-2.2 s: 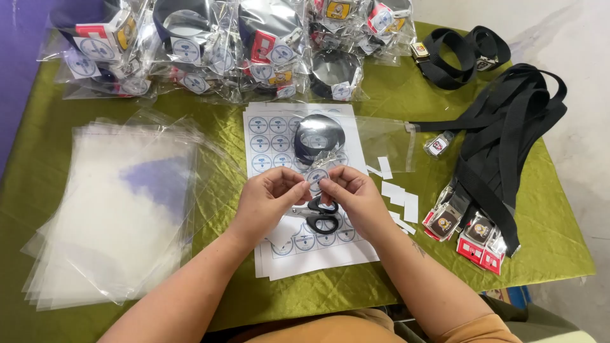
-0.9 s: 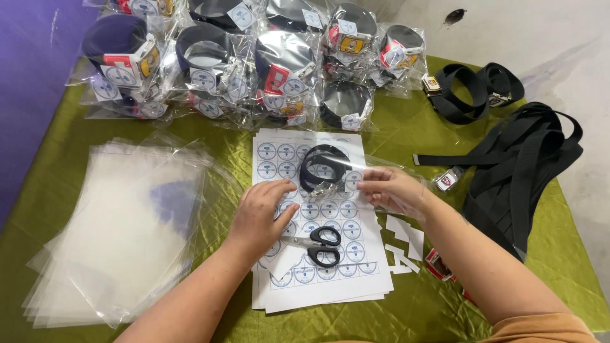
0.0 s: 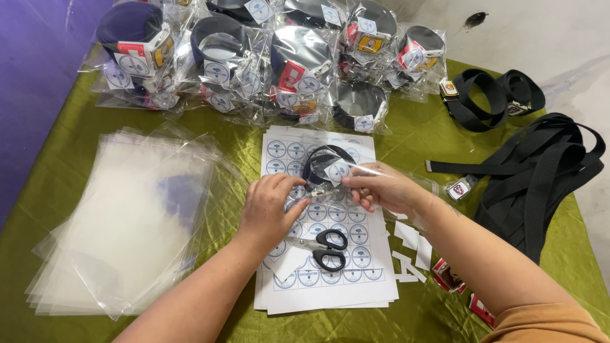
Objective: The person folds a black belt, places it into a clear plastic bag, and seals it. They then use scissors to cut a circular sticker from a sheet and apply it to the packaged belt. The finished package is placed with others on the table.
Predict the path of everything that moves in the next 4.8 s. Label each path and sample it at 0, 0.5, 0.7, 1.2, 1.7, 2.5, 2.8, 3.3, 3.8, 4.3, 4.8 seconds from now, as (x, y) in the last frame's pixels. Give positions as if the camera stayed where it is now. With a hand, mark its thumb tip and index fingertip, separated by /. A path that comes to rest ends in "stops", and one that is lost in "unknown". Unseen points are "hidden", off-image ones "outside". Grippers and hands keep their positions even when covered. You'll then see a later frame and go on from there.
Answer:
white paper label with round blue logo: (337, 171) (321, 185) (321, 183) (318, 188) (313, 193) hidden hidden hidden hidden hidden hidden
clear plastic bag with coiled black belt: (330, 170) (331, 171) (331, 171) (331, 173) (331, 173) (331, 173) (331, 173) (340, 175) (336, 178) (329, 169) (303, 196)
left hand: (305, 200)/(303, 184) (305, 200)/(303, 179) (305, 201)/(303, 179) (305, 202)/(304, 180) (307, 204)/(305, 179) (307, 211)/(310, 173) (301, 208)/(309, 180) (307, 214)/(304, 208) (318, 231)/(318, 220) (300, 190)/(285, 156) (285, 173)/(289, 167)
right hand: (344, 183)/(344, 185) (331, 192)/(327, 190) (331, 183)/(326, 191) (331, 189)/(325, 190) (326, 197)/(326, 196) (327, 201)/(309, 196) (360, 196)/(342, 180) (449, 206)/(440, 201) (378, 180)/(376, 180) (396, 163)/(393, 171) (367, 166)/(361, 171)

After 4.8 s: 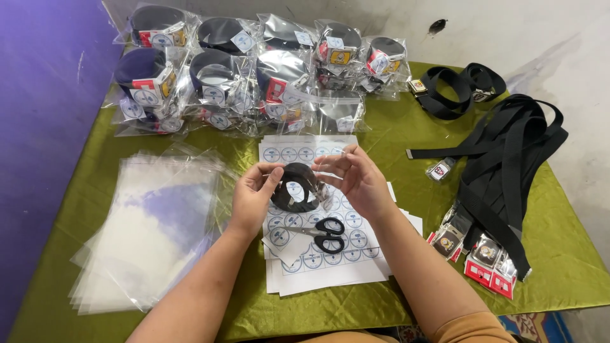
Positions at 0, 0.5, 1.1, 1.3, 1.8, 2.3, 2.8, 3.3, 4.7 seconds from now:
clear plastic bag with coiled black belt: (298, 186) (298, 183) (287, 184) (287, 184) (283, 180) (297, 183) (299, 183) (299, 185) (294, 157)
left hand: (281, 168)/(284, 164) (281, 169)/(282, 162) (266, 164)/(270, 166) (273, 164)/(278, 162) (258, 161)/(266, 162) (268, 165)/(273, 163) (265, 165)/(265, 161) (265, 167)/(264, 150) (271, 167)/(277, 158)
right hand: (350, 154)/(345, 158) (329, 167)/(327, 162) (315, 181)/(313, 174) (313, 180)/(314, 173) (320, 177)/(318, 170) (335, 162)/(335, 154) (345, 160)/(349, 145) (349, 167)/(343, 148) (351, 159)/(342, 165)

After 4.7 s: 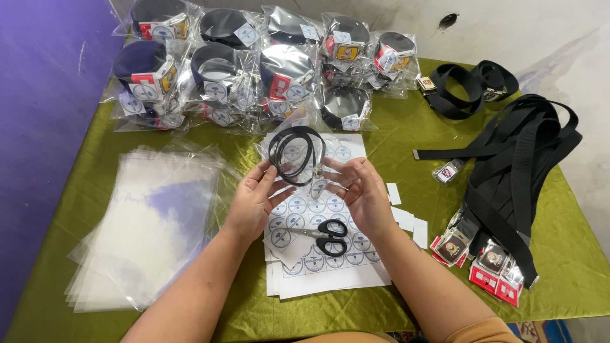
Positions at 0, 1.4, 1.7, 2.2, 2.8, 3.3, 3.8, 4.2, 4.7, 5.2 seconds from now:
white paper label with round blue logo: (317, 188) hidden hidden (357, 118) (342, 116) (349, 121) (344, 116) stops
clear plastic bag with coiled black belt: (298, 158) (304, 185) (303, 186) (370, 99) (349, 96) (348, 101) stops
left hand: (274, 168)/(281, 158) (265, 163)/(269, 169) (246, 160)/(250, 167) (253, 162)/(260, 170) (258, 164)/(266, 172) (263, 166)/(270, 174) (265, 167)/(272, 175) stops
right hand: (357, 162)/(348, 167) (323, 187)/(320, 181) (322, 188)/(319, 182) (386, 102)/(387, 110) (361, 93)/(372, 97) (361, 101)/(373, 93) (361, 96)/(373, 93) (365, 94)/(378, 96) (359, 95)/(372, 97) (350, 104)/(362, 81)

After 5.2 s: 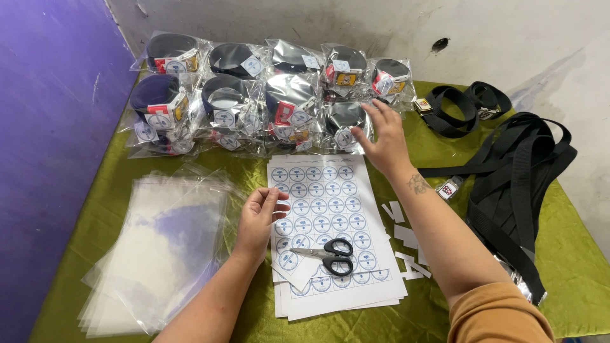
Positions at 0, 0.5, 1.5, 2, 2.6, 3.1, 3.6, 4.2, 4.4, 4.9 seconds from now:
black belt with buckle and red tag: hidden hidden (510, 190) (524, 185) (454, 154) (391, 167) (381, 180) (348, 218) (328, 211) (331, 204)
left hand: (275, 189)/(281, 197) (275, 188)/(276, 191) (286, 235)/(277, 202) (298, 226)/(297, 206) (325, 237)/(324, 206) (283, 209)/(292, 207) (283, 206)/(288, 201) (276, 205)/(275, 190) (276, 202)/(282, 188) (286, 201)/(292, 185)
right hand: (351, 127)/(362, 105) (340, 151)/(343, 120) (474, 218)/(484, 203) (520, 176)/(523, 177) (416, 170)/(409, 152) (372, 183)/(362, 166) (520, 219)/(519, 212) (426, 155)/(419, 147) (389, 167)/(384, 164) (387, 173)/(388, 164)

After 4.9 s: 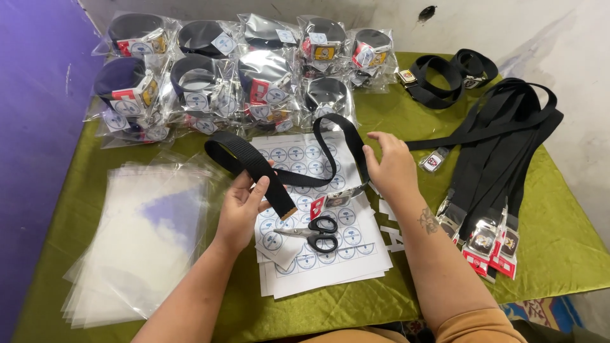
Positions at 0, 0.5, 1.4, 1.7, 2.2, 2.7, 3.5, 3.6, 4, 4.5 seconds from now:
black belt with buckle and red tag: (310, 180) (292, 180) (286, 178) (288, 175) (295, 174) (297, 173) (297, 187) (295, 189) (303, 185) (294, 185)
left hand: (263, 180)/(269, 164) (263, 179)/(274, 185) (289, 199)/(288, 198) (288, 198)/(287, 192) (284, 192)/(284, 170) (285, 191)/(282, 187) (296, 212)/(291, 193) (296, 206)/(289, 182) (295, 205)/(293, 176) (278, 199)/(279, 177)
right hand: (368, 146)/(369, 137) (313, 195)/(309, 181) (307, 184)/(296, 169) (287, 213)/(283, 194) (321, 177)/(320, 170) (324, 172)/(325, 151) (301, 199)/(295, 179) (304, 198)/(296, 174) (313, 193)/(307, 158) (309, 199)/(306, 171)

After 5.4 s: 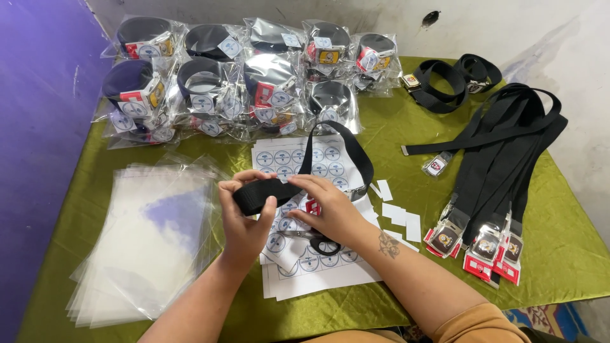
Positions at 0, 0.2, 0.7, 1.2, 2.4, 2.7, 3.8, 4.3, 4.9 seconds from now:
black belt with buckle and red tag: (270, 192) (266, 195) (299, 182) (286, 174) (283, 169) (296, 182) (305, 192) (299, 205) (302, 194)
left hand: (274, 196)/(246, 199) (272, 196)/(246, 200) (294, 210)/(274, 172) (276, 186)/(278, 188) (269, 182)/(272, 190) (284, 191)/(285, 201) (302, 204)/(297, 189) (292, 203)/(292, 178) (298, 209)/(288, 174)
right hand: (290, 211)/(288, 177) (284, 213)/(286, 176) (299, 198)/(295, 190) (325, 189)/(312, 175) (381, 149)/(392, 152) (302, 199)/(292, 182) (316, 188)/(311, 175) (310, 196)/(297, 183) (314, 193)/(311, 179)

